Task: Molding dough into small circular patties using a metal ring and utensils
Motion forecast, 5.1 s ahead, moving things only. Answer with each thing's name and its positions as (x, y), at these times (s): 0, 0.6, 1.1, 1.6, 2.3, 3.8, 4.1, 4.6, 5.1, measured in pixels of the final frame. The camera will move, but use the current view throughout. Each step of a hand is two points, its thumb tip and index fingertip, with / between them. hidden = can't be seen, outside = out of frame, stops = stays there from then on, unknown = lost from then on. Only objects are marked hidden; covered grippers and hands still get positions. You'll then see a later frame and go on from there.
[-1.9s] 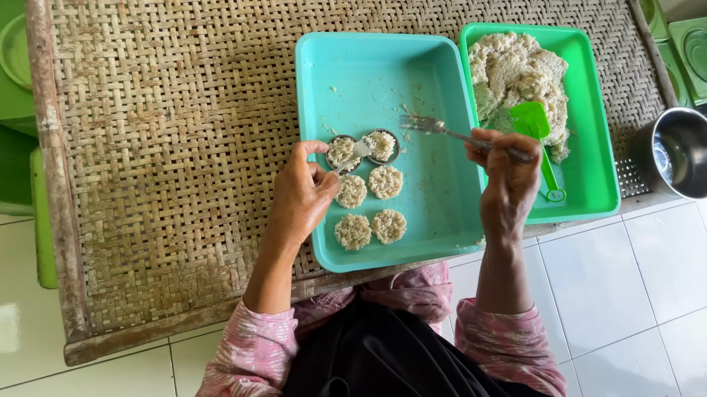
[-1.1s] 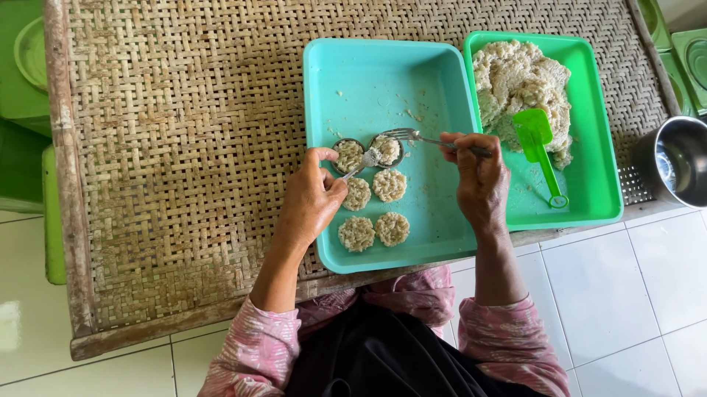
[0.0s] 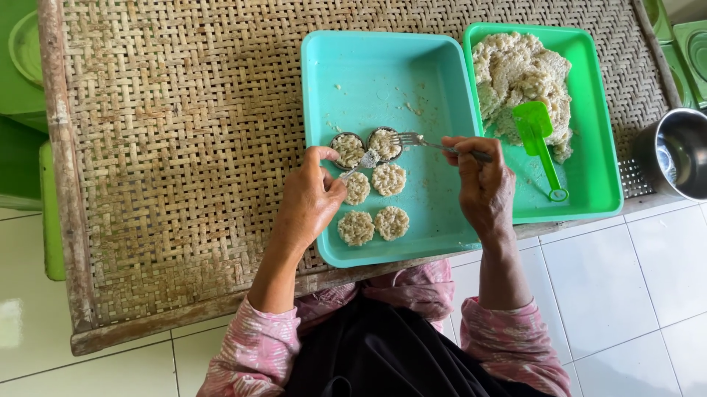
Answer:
large metal fork: (441, 147) (450, 149) (442, 139) (426, 131) (444, 134) (441, 144) (454, 142) stops
small metal fork: (349, 173) (347, 167) (346, 161) (332, 162) (350, 161) (356, 162) (355, 162) (357, 165) (354, 169)
left hand: (335, 183)/(334, 159) (335, 177)/(331, 151) (335, 169)/(333, 145) (325, 172)/(318, 146) (341, 170)/(339, 145) (346, 170)/(346, 146) (343, 171)/(343, 147) (344, 174)/(345, 152) (339, 179)/(339, 157)
right hand: (465, 148)/(460, 152) (478, 150)/(473, 153) (467, 138)/(463, 141) (448, 131)/(444, 132) (469, 136)/(464, 137) (462, 146)/(458, 147) (478, 143)/(475, 145) (478, 147)/(474, 148) (483, 144)/(479, 147)

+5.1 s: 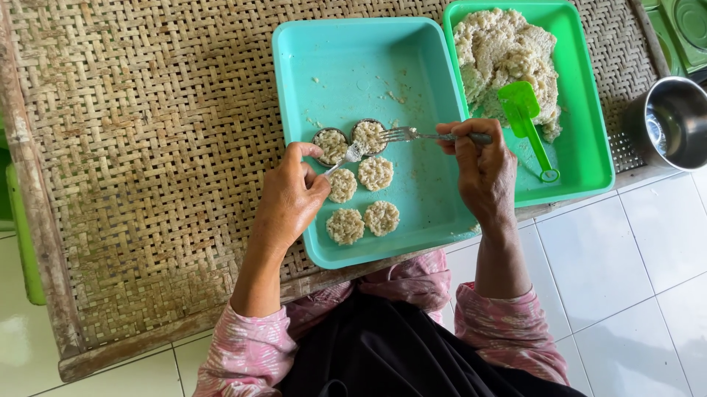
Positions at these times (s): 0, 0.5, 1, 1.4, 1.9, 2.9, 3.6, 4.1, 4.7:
large metal fork: (434, 136) (404, 129) (438, 130) (439, 136) (423, 141) (382, 131) (379, 127) (380, 137) (315, 170)
small metal fork: (334, 168) (327, 163) (328, 166) (328, 165) (309, 164) (282, 185) (293, 173) (286, 184) (318, 158)
left hand: (319, 179)/(318, 157) (315, 175)/(314, 151) (316, 180)/(314, 155) (316, 178)/(312, 153) (299, 174)/(294, 148) (273, 198)/(270, 177) (285, 187)/(281, 165) (275, 200)/(274, 178) (307, 174)/(297, 163)
right hand: (463, 133)/(458, 136) (428, 129)/(424, 128) (464, 130)/(460, 131) (466, 133)/(462, 137) (452, 140)/(447, 142) (405, 126)/(399, 128) (402, 126)/(398, 127) (399, 133)/(393, 136) (334, 194)/(320, 208)

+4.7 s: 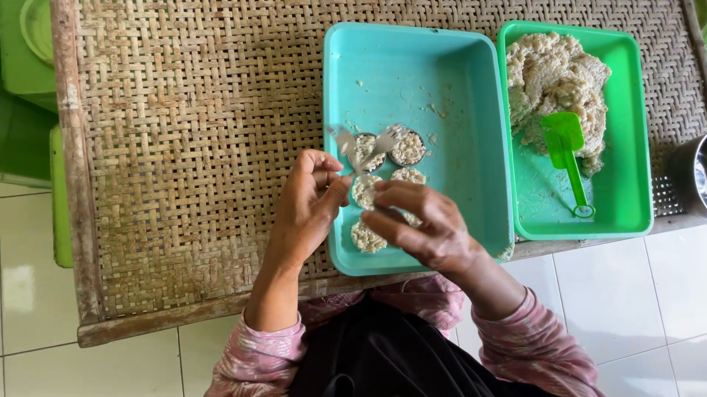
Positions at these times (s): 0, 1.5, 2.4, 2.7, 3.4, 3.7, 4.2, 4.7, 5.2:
large metal fork: (362, 176) (304, 161) (301, 162) (305, 163) (318, 157) (319, 160) (321, 157) (318, 170) (335, 175)
small metal fork: (363, 163) (321, 142) (318, 144) (324, 142) (335, 141) (335, 141) (335, 141) (335, 151) (352, 166)
metal ring mold: (367, 152) (363, 154) (354, 116) stops
metal ring mold: (407, 148) (407, 148) (407, 148) (407, 148) (405, 141) (404, 103) (399, 108) stops
green plastic spatula: (569, 158) (569, 158) (569, 158) (569, 158) (569, 158) (569, 158) (569, 158) (562, 161) (565, 131)
left hand: (350, 178)/(341, 166) (311, 162)/(292, 155) (309, 163)/(290, 156) (315, 164)/(296, 157) (328, 157)/(311, 151) (327, 157)/(309, 152) (327, 154)/(312, 151) (333, 175)/(310, 165) (346, 182)/(322, 177)
right hand: (377, 204)/(363, 216) (366, 138)/(360, 132) (371, 98)/(362, 92) (415, 113)/(401, 114) (407, 126)/(406, 122) (416, 92)/(413, 87) (429, 93)/(423, 71) (564, 191)/(590, 179) (578, 149)/(579, 139)

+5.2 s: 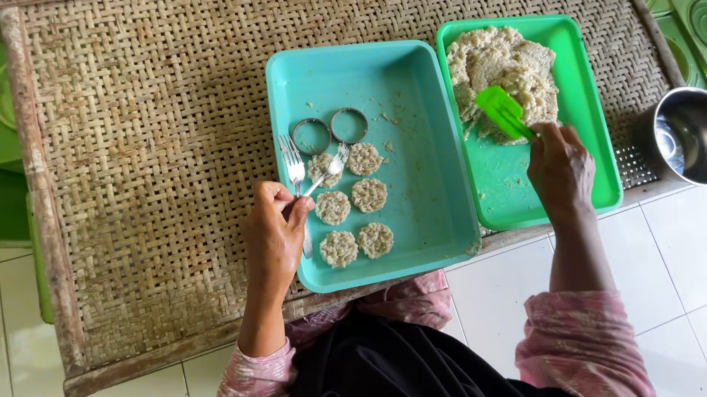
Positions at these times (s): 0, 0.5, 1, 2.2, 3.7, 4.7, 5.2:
large metal fork: (299, 195) (291, 192) (293, 188) (275, 171) (279, 172) (282, 178) (278, 179)
small metal fork: (315, 184) (312, 178) (313, 175) (288, 153) (294, 159) (302, 161) (299, 162)
green plastic spatula: (516, 124) (506, 126) (499, 137) (366, 132) (380, 113) (500, 121) (491, 126)
left hand: (312, 201)/(287, 199) (306, 197)/(281, 196) (303, 189)/(284, 190) (279, 165)/(266, 163) (284, 170)/(271, 167) (293, 177)/(271, 175) (286, 175)/(271, 172)
right hand: (537, 138)/(536, 129) (522, 137)/(516, 123) (512, 148)/(504, 139) (382, 144)/(377, 131) (402, 130)/(391, 112) (516, 131)/(509, 114) (504, 132)/(498, 121)

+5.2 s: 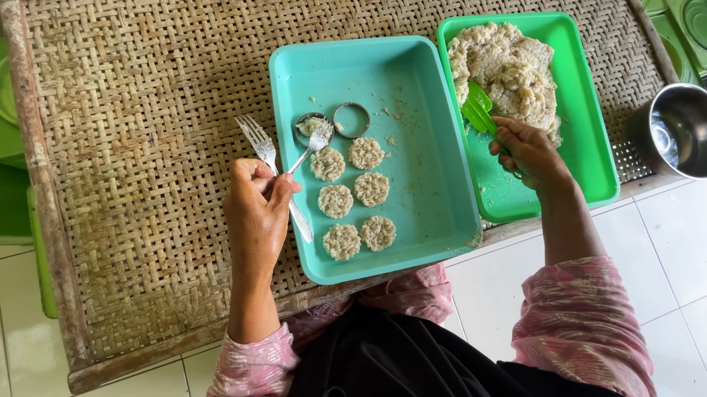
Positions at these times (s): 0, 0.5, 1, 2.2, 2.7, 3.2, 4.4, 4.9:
large metal fork: (278, 179) (278, 175) (309, 151) (295, 154) (311, 130) (334, 102) (440, 94) (408, 103)
small metal fork: (299, 161) (299, 159) (325, 138) (312, 137) (334, 110) (352, 86) (332, 136) (316, 143)
green plastic spatula: (489, 124) (483, 106) (397, 126) (437, 94) (501, 140) stops
left hand: (286, 175)/(271, 171) (286, 173)/(271, 169) (311, 145)/(300, 139) (297, 147)/(284, 142) (318, 127)/(293, 130) (345, 105)/(312, 101) (331, 143)/(327, 140) (315, 147)/(311, 143)
right hand: (502, 129)/(496, 119) (499, 113)/(487, 100) (417, 141)/(400, 122) (461, 119)/(445, 89) (418, 164)/(402, 143) (349, 161)/(342, 149) (475, 76)/(468, 71) (437, 92)/(431, 89)

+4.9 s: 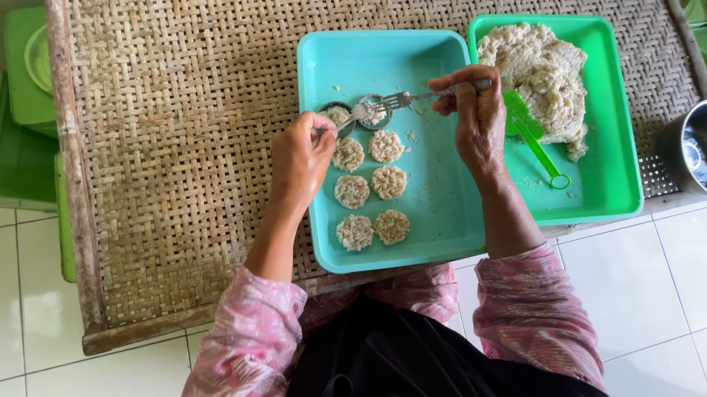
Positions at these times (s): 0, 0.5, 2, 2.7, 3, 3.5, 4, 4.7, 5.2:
large metal fork: (433, 94) (424, 92) (552, 84) (387, 103) (375, 111) (388, 106) (398, 97) (394, 104) (381, 102)
small metal fork: (337, 129) (337, 131) (338, 124) (305, 129) (305, 138) (302, 144) (304, 148) (312, 138) (306, 149)
left hand: (335, 133)/(331, 129) (334, 136)/(330, 133) (333, 134)/(329, 128) (301, 141)/(295, 136) (296, 149)/(296, 142) (295, 156)/(291, 149) (299, 159)/(293, 153) (309, 149)/(305, 143) (305, 157)/(298, 153)
right hand: (464, 83)/(458, 81) (453, 81)/(449, 79) (594, 70)/(587, 71) (408, 98)/(404, 97) (392, 107)/(384, 108) (415, 96)/(412, 94) (422, 89)/(418, 86) (413, 94)/(408, 92) (401, 93)/(397, 93)

